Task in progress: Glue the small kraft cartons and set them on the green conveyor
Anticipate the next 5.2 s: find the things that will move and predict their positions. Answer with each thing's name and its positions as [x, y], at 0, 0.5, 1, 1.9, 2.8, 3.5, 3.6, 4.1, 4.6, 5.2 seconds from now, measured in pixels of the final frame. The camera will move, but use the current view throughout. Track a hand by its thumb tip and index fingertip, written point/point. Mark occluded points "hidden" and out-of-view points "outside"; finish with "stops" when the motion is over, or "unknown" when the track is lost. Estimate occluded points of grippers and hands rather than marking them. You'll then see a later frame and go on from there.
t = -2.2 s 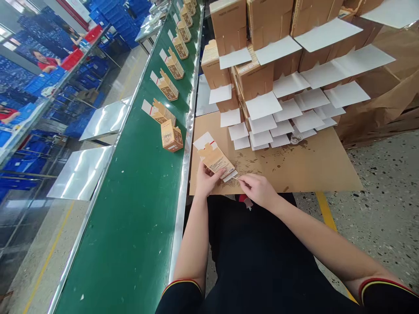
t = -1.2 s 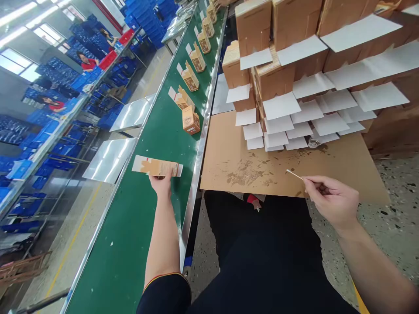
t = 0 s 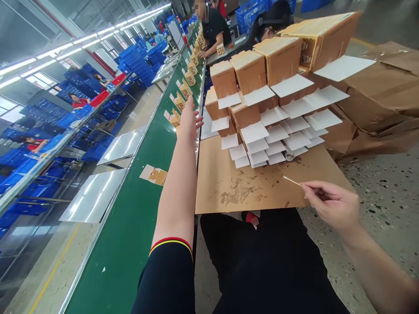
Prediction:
thin glue swab: [293, 181] [299, 180] [299, 177] [294, 157] [265, 191] [273, 186] [269, 188] [314, 185] [308, 171] [293, 157]
small kraft carton: [224, 80] [223, 80] [192, 78] [216, 174] [224, 181] [157, 197] [158, 193] [163, 176] stops
small kraft carton: [213, 103] [213, 103] [213, 103] [213, 103] [213, 103] [213, 103] [213, 103] [213, 103] [217, 136] [220, 174]
left hand: [185, 92]/[192, 100] [214, 91]/[202, 77] [189, 100]/[166, 90] [227, 190]/[217, 181] [231, 198]/[221, 182] [174, 200]/[156, 199] [176, 197]/[158, 196] [150, 184]/[134, 186] unknown
right hand: [299, 186]/[298, 187] [307, 184]/[305, 185] [307, 181]/[305, 183] [300, 162]/[298, 167] [273, 194]/[269, 199] [281, 190]/[278, 192] [276, 190]/[274, 193] [320, 189]/[317, 188] [319, 178]/[313, 178] [297, 158]/[299, 165]

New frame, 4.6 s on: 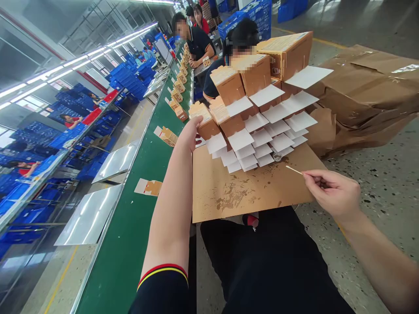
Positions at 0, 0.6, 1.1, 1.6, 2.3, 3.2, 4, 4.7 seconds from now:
thin glue swab: [295, 170] [282, 157] [244, 202] [267, 189] [275, 184] [295, 171] [283, 157] [251, 199]
small kraft carton: [207, 148] [210, 183] [213, 183] [192, 193] [160, 207] [161, 184] stops
small kraft carton: hidden [214, 129] [214, 129] [214, 129] [214, 129] [214, 129] [213, 177] [220, 184]
right hand: [305, 176]/[301, 176] [286, 158]/[289, 164] [251, 203]/[248, 209] [274, 191]/[271, 196] [282, 187]/[280, 190] [305, 176]/[302, 176] [286, 159]/[289, 165] [260, 201]/[257, 207]

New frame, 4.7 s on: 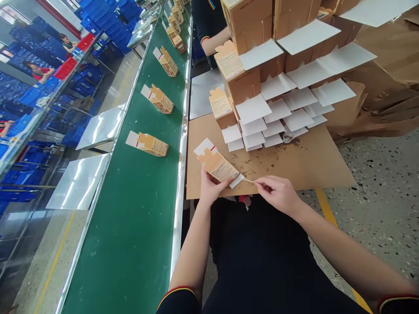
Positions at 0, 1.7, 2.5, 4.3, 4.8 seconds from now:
thin glue swab: [249, 181] [305, 136] [252, 183] [289, 168] [295, 139]
small kraft carton: [217, 163] [150, 131] stops
small kraft carton: [223, 106] [223, 106] [220, 161] [143, 177] [143, 177]
small kraft carton: hidden hidden [228, 119] [228, 119] [212, 133]
left hand: [232, 178]/[216, 166] [202, 106]/[203, 114] [228, 171]/[221, 164] [184, 145]/[179, 143] [216, 136]/[213, 134]
right hand: [259, 183]/[255, 189] [310, 141]/[309, 147] [258, 185]/[253, 191] [297, 171]/[295, 173] [301, 142]/[300, 149]

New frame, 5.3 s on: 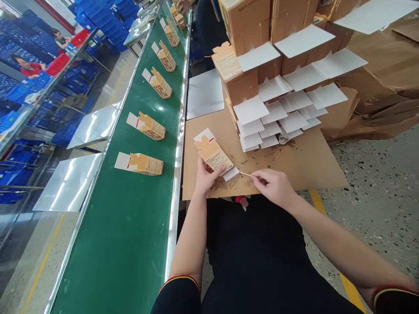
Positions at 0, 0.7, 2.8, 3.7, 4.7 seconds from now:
thin glue swab: [245, 174] [266, 176] [299, 140] [243, 185] [278, 173]
small kraft carton: [213, 154] [222, 162] [158, 99] stops
small kraft carton: [247, 24] [247, 24] [187, 147] [220, 159] hidden
left hand: [225, 167]/[211, 156] [234, 175]/[221, 162] [172, 165]/[175, 147] [230, 176]/[217, 164] unknown
right hand: [256, 175]/[252, 180] [273, 179]/[269, 184] [306, 145]/[302, 149] [247, 187]/[244, 193] [284, 176]/[283, 179]

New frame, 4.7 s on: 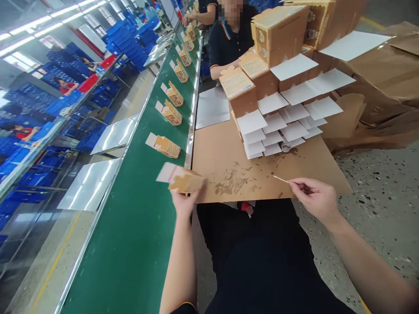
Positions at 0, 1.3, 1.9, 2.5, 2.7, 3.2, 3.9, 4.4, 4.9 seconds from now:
thin glue swab: [282, 180] [302, 158] [271, 171] [262, 184] [274, 182] [278, 180] [273, 175] [301, 162] [287, 148]
small kraft carton: [240, 92] [199, 124] [224, 162] [227, 171] [230, 175] [186, 182] [153, 186] [165, 149] [165, 149]
small kraft carton: hidden hidden hidden hidden hidden hidden [224, 137] [224, 137] [203, 152]
right hand: [287, 182]/[286, 185] [312, 163]/[307, 165] [278, 173]/[274, 178] [271, 187]/[267, 192] [281, 185]/[277, 189] [285, 183]/[282, 185] [280, 177]/[278, 180] [310, 166]/[305, 168] [294, 151]/[294, 158]

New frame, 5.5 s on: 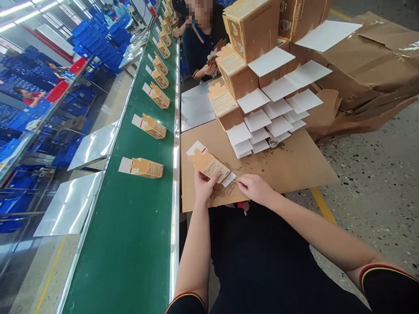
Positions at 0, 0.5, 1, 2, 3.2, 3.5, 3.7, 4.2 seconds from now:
thin glue swab: [234, 181] [263, 173] [271, 170] [293, 165] [293, 145] [281, 142] [276, 142] [246, 186]
small kraft carton: [209, 164] [217, 169] [177, 184] [146, 160] stops
small kraft carton: [226, 106] [226, 106] [226, 106] [226, 106] [195, 162] [210, 182] [209, 179] [212, 169]
left hand: [219, 172]/[208, 165] [230, 180]/[212, 172] [198, 184]/[180, 181] [148, 196]/[119, 203] [199, 182]/[195, 164] [210, 191]/[201, 175] [202, 179]/[200, 176] [217, 175]/[211, 169]
right hand: [237, 182]/[237, 189] [270, 175]/[267, 179] [278, 173]/[275, 175] [301, 170]/[299, 170] [303, 148]/[298, 149] [291, 146]/[290, 151] [280, 145]/[286, 151] [256, 188]/[252, 194]

